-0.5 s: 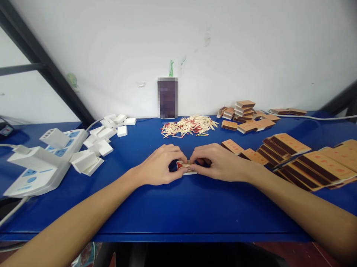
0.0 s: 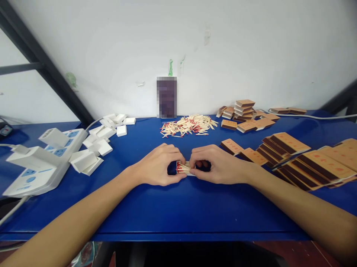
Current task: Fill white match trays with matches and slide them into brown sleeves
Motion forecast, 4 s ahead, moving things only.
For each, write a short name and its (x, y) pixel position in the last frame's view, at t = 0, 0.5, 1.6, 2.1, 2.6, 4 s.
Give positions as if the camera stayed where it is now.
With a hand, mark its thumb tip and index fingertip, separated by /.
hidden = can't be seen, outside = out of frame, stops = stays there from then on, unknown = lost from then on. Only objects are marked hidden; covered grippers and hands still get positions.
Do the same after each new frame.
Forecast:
left hand: (186, 175)/(184, 168) (187, 176)/(186, 166) (186, 177)/(181, 168) (176, 169)/(165, 168) (180, 169)/(173, 172) (185, 179)/(178, 165)
right hand: (192, 171)/(194, 173) (193, 164)/(197, 167) (190, 170)/(197, 174) (194, 166)/(198, 168) (197, 168)/(196, 169) (190, 160)/(189, 160)

